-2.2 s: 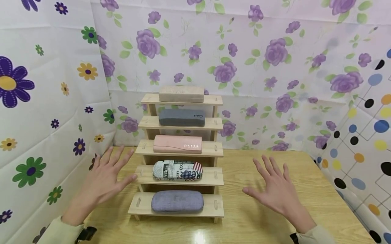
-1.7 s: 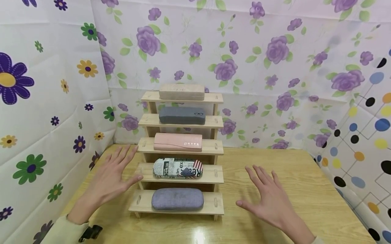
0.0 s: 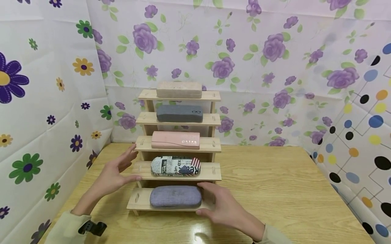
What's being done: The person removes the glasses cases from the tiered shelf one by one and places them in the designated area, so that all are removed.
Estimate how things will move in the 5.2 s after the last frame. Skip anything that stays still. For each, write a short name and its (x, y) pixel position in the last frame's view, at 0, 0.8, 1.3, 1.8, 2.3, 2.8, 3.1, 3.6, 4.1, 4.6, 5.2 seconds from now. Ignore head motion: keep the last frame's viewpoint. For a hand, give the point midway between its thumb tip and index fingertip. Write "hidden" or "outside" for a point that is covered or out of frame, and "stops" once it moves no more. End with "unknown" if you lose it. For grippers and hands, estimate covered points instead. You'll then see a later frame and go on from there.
purple fabric glasses case: (176, 197) (176, 197) (176, 197) (176, 197) (178, 197) (178, 197) (179, 198) (180, 198) (181, 198) (183, 199) (189, 199)
right hand: (195, 196) (191, 193) (188, 193) (186, 194) (188, 194) (186, 194) (187, 195) (188, 196) (189, 196) (189, 196) (196, 195)

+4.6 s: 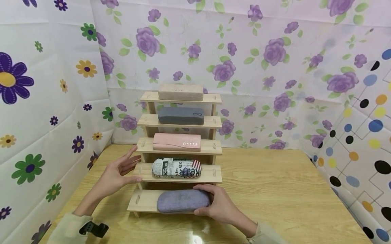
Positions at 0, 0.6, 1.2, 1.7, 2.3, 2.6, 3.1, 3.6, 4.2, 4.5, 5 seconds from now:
purple fabric glasses case: (184, 201) (189, 201) (196, 196) (205, 190) (223, 179) (235, 173) (246, 167) (249, 165) stops
right hand: (190, 198) (197, 197) (205, 192) (213, 186) (231, 176) (242, 170) (253, 165) (256, 163) (256, 161) (255, 160) (253, 160)

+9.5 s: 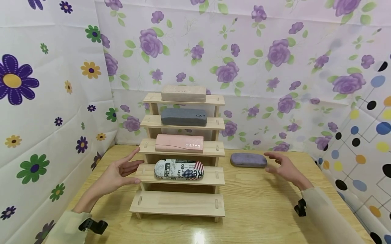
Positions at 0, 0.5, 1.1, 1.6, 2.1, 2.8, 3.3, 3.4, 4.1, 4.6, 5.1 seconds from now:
right hand: (261, 160) (257, 166) (249, 174) (240, 176) (221, 175) (197, 171) (190, 169) stops

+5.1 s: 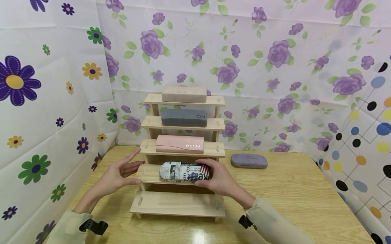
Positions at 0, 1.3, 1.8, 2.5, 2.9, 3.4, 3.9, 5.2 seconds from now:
newspaper and flag print glasses case: (185, 172) (186, 173) (188, 172) (189, 171) (192, 171) (200, 172) (214, 172) (255, 174)
right hand: (192, 171) (193, 172) (195, 170) (198, 168) (200, 168) (208, 169) (223, 170) (262, 171)

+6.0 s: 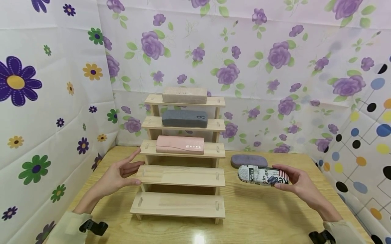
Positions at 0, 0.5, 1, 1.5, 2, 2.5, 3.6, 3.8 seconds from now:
newspaper and flag print glasses case: (263, 176) (264, 177) (260, 177) (257, 177) stops
right hand: (269, 172) (269, 173) (264, 173) (261, 173) (260, 173) (259, 173) (261, 173) (263, 174)

